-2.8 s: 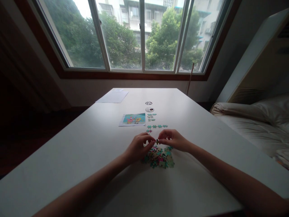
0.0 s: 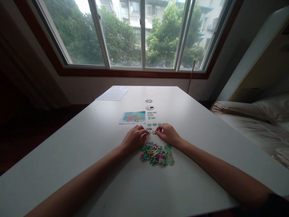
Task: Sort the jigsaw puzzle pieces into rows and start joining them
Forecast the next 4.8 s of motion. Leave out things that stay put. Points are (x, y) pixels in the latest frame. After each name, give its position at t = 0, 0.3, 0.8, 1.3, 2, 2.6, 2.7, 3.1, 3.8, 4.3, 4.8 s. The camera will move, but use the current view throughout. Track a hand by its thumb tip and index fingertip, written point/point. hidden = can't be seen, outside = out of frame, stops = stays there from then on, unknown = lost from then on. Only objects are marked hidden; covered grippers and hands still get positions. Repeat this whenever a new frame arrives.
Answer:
pink puzzle piece: hidden hidden (161, 160) (157, 139) (154, 135) (158, 128) (157, 127) (155, 128) stops
left hand: (146, 135)/(150, 134) (147, 137)/(149, 139) (149, 141)/(152, 143) (153, 141)/(156, 141) (152, 135)/(152, 137) (146, 130)/(146, 133) (144, 129)/(145, 132) (143, 129)/(143, 131) (144, 129)/(144, 132) (146, 132)/(146, 134) (151, 139)/(152, 142)
right hand: (156, 132)/(157, 133) (162, 147)/(160, 147) (163, 163)/(161, 159) (159, 139)/(160, 138) (158, 135)/(159, 137) (161, 127)/(162, 130) (160, 127)/(161, 130) (158, 128)/(158, 128) (157, 127)/(156, 127) (172, 146)/(170, 144) (169, 145)/(169, 143)

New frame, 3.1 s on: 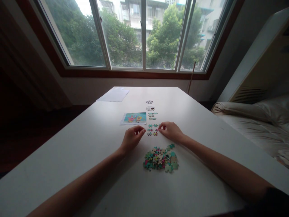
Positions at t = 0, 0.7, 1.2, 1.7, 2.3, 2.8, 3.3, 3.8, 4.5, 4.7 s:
green puzzle piece: (172, 146) (172, 146) (171, 146) (168, 145) (159, 138) (161, 131) (174, 122) (172, 125) stops
left hand: (145, 130)/(145, 133) (145, 130)/(146, 133) (148, 133)/(148, 136) (153, 140)/(154, 143) (156, 139)/(155, 142) (154, 137)/(154, 140) (151, 137)/(148, 141) stops
right hand: (160, 129)/(159, 129) (158, 128)/(158, 128) (174, 147)/(172, 145) (171, 146)/(170, 145) (162, 136)/(161, 137) (164, 131)/(165, 134) (176, 122)/(177, 124) (175, 125)/(174, 125) (171, 135)/(169, 134) (170, 150)/(166, 147)

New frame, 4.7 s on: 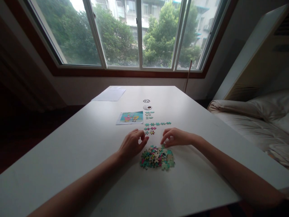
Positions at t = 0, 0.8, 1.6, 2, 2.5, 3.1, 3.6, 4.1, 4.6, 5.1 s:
green patterned edge puzzle piece: (163, 146) (153, 137) (152, 134) (157, 118) (153, 115) stops
green edge puzzle piece: hidden hidden hidden hidden hidden hidden hidden (171, 154) (164, 146) (157, 140)
left hand: (147, 137)/(144, 142) (153, 141)/(151, 146) (152, 138)/(152, 144) (144, 134)/(146, 138) (140, 134)/(143, 139) (140, 135)/(142, 140) (141, 135)/(141, 141) (142, 135)/(144, 140) (152, 143)/(154, 147) (155, 141)/(154, 144)
right hand: (167, 148)/(162, 145) (155, 138)/(156, 135) (155, 137)/(155, 139) (159, 119)/(159, 122) (155, 115)/(156, 117) (154, 115)/(154, 114) (156, 120)/(155, 120) (176, 161)/(168, 155) (167, 148)/(168, 146) (162, 142)/(160, 142)

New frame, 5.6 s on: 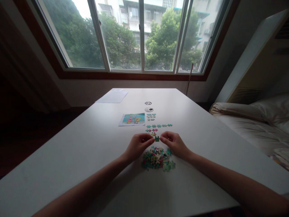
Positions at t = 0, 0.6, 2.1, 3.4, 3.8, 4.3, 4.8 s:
green edge puzzle piece: (157, 139) (159, 126) (157, 119) stops
green edge puzzle piece: hidden hidden (167, 151) (156, 138) (155, 138) (163, 122) (163, 120)
left hand: (155, 140)/(154, 142) (150, 136)/(150, 139) (149, 135)/(149, 138) (154, 139)/(153, 141) (154, 138)/(152, 140) (151, 136)/(150, 139) (151, 136)/(150, 138)
right hand: (161, 137)/(161, 140) (162, 126)/(162, 127) (167, 149)/(163, 145) (157, 139)/(159, 139) (158, 137)/(159, 138) (165, 122)/(166, 123) (165, 121)/(165, 120)

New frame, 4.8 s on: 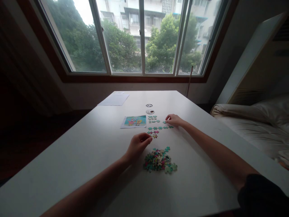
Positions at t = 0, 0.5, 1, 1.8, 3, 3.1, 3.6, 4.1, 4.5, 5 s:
teal puzzle piece: (168, 149) (168, 149) (168, 149) (161, 145) (162, 131) (163, 129) (178, 126) stops
left hand: (153, 138)/(152, 140) (153, 138)/(152, 141) (152, 138)/(152, 140) (157, 145)/(157, 146) (154, 138)/(154, 141) stops
right hand: (166, 123)/(166, 122) (163, 122)/(163, 121) (164, 135)/(163, 134) (162, 147)/(164, 144) (165, 131)/(165, 134) (168, 128)/(167, 130) (182, 126)/(182, 126) (178, 127)/(177, 126) (178, 126)/(177, 125) (165, 155)/(161, 151)

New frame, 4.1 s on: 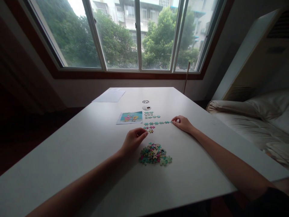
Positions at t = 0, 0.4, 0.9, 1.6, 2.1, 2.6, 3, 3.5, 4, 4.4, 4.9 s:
dark green multicolored puzzle piece: hidden hidden (156, 146) (154, 137) (152, 133) (157, 129) stops
pink and teal puzzle piece: hidden hidden hidden hidden (152, 142) (152, 142) (152, 142) (152, 142) (151, 141) (151, 136) (159, 124)
left hand: (148, 133)/(148, 135) (147, 133)/(147, 135) (148, 133)/(147, 136) (152, 140)/(152, 142) (150, 135)/(150, 137) (147, 132)/(147, 135) (149, 140)/(152, 139) (151, 142)/(154, 141) (151, 142)/(152, 141) (151, 135)/(151, 135) (148, 134)/(148, 135)
right hand: (173, 122)/(172, 122) (174, 121)/(172, 121) (160, 149)/(156, 145) (156, 135)/(157, 138) (156, 133)/(156, 135) (160, 129)/(161, 131) (163, 130)/(162, 129) (160, 131)/(158, 130) (160, 130)/(159, 129) (154, 137)/(154, 137) (162, 124)/(162, 126)

